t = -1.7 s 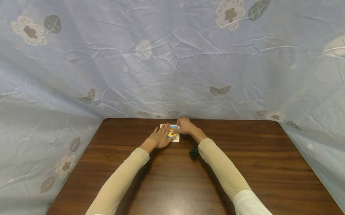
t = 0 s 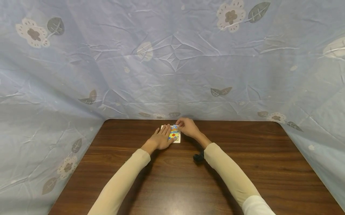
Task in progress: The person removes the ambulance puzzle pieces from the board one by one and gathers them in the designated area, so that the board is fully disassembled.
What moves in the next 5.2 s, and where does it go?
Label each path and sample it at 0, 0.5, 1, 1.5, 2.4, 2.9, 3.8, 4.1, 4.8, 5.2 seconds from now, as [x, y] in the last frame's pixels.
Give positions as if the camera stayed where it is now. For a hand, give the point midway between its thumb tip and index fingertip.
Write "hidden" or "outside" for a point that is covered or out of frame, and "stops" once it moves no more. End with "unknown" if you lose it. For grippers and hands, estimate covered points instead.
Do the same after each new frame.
blue corner puzzle piece: [176, 127] [179, 126] [190, 128] [203, 129] [221, 132] [226, 131] stops
right hand: [177, 126] [179, 125] [191, 125] [204, 127] [222, 129] [227, 129] stops

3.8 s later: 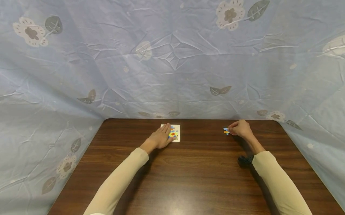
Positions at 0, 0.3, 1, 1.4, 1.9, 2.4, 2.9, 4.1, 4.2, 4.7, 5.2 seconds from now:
right hand: [227, 129] [228, 130] [228, 130] [228, 129] [219, 119] [198, 116] [181, 120] [172, 127] stops

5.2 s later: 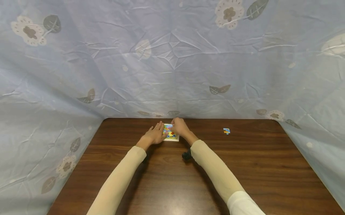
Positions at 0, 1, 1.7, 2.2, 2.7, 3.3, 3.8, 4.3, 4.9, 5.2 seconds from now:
blue and red edge puzzle piece: [170, 127] [172, 123] [188, 124] [201, 126] [213, 128] [216, 130] stops
right hand: [171, 126] [172, 123] [189, 122] [202, 124] [215, 127] [218, 129] [216, 128] [217, 128] [217, 129] [216, 125]

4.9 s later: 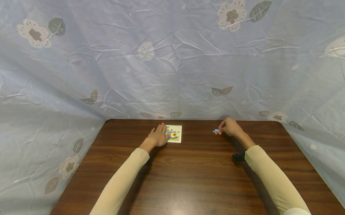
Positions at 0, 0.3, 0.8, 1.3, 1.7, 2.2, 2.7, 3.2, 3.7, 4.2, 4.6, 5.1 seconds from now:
green corner puzzle piece: [168, 128] [168, 128] [168, 128] [168, 128] [168, 128] [168, 128] [168, 128] [168, 128] [166, 127] [168, 125] [177, 122] [192, 125]
right hand: [219, 130] [218, 127] [206, 122] [186, 123] [176, 125] [170, 127] [169, 129] [168, 130] [167, 129] [169, 124] [176, 120] [192, 122]

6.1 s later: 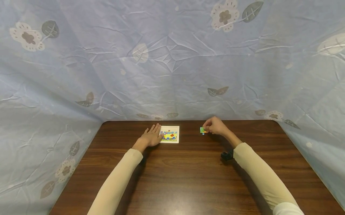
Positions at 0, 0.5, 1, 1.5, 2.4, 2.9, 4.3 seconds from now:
right hand: [203, 127] [204, 129] [205, 129] [204, 128] [194, 123] [179, 130] [173, 133]

